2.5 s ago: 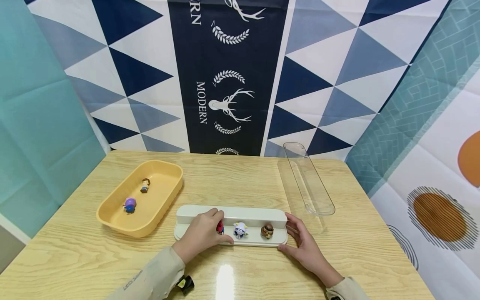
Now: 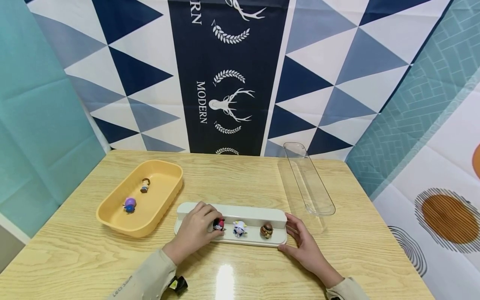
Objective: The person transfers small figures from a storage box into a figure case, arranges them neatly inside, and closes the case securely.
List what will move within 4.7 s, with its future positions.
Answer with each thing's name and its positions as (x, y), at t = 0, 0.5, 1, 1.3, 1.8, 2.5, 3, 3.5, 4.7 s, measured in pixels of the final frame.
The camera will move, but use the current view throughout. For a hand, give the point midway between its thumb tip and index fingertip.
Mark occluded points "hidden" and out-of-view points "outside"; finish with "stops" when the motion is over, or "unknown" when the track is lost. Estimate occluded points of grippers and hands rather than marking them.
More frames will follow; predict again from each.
left hand: (231, 226) (218, 215) (201, 203) (195, 196) (180, 186) (162, 171) (159, 175) (157, 181) (155, 187)

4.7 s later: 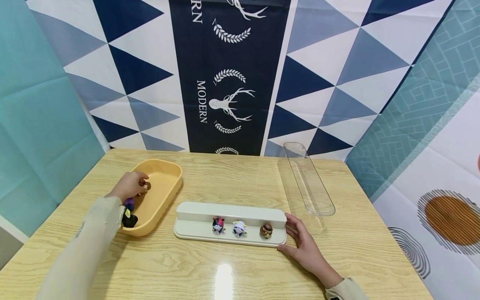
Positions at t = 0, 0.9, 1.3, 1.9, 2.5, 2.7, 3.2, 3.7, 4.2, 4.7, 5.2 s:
small brown-haired figurine: (143, 185) (143, 187) (143, 184) (151, 177) (165, 178) (170, 181) (182, 190) (191, 201) (201, 212) (203, 221) (204, 223)
left hand: (155, 186) (157, 186) (156, 181) (162, 174) (176, 175) (180, 178) (191, 187) (201, 197) (210, 208) (213, 219) (214, 223)

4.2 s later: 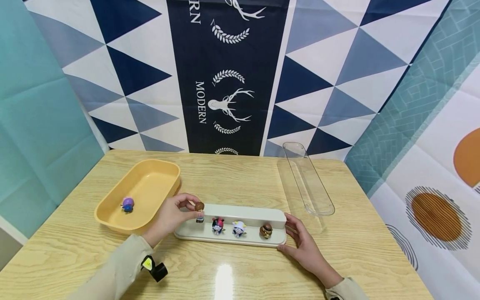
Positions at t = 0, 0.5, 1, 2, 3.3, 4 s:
small brown-haired figurine: (199, 212) (202, 221) stops
left hand: (209, 209) (212, 220) (213, 224) (210, 222) (171, 190) (145, 190)

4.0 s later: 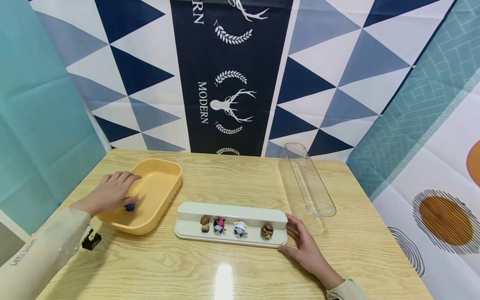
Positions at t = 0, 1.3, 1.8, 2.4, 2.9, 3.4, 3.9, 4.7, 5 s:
purple and blue figurine: (130, 205) (132, 204) (137, 199) (139, 190) (150, 183) (167, 184) (179, 188) (189, 199) (188, 201)
left hand: (147, 189) (145, 201) (148, 199) (152, 190) (162, 182) (178, 183) (189, 186) (201, 198) (200, 200)

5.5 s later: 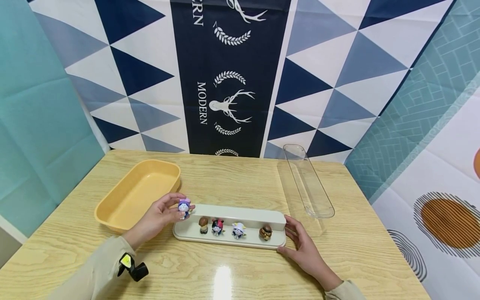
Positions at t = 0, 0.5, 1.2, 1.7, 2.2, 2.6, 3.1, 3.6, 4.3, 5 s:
purple and blue figurine: (185, 209) (184, 216) (186, 222) (188, 224) stops
left hand: (194, 207) (193, 214) (194, 220) (197, 227) (198, 228) (196, 228) (196, 226) (194, 221) (185, 221) (185, 222)

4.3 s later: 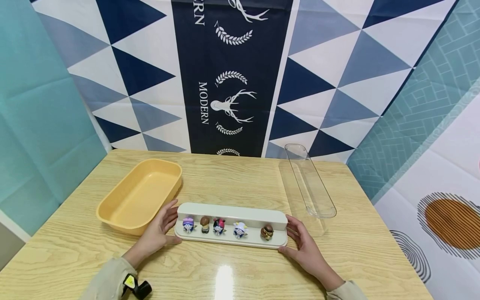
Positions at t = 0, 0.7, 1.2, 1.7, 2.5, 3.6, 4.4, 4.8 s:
clear plastic case cover: (308, 184) (308, 184) (308, 184) (308, 184) (308, 184) (308, 186) (310, 176) (311, 158)
right hand: (290, 232) (290, 231) (290, 231) (292, 232) (317, 209) (322, 210) (334, 202) (343, 190)

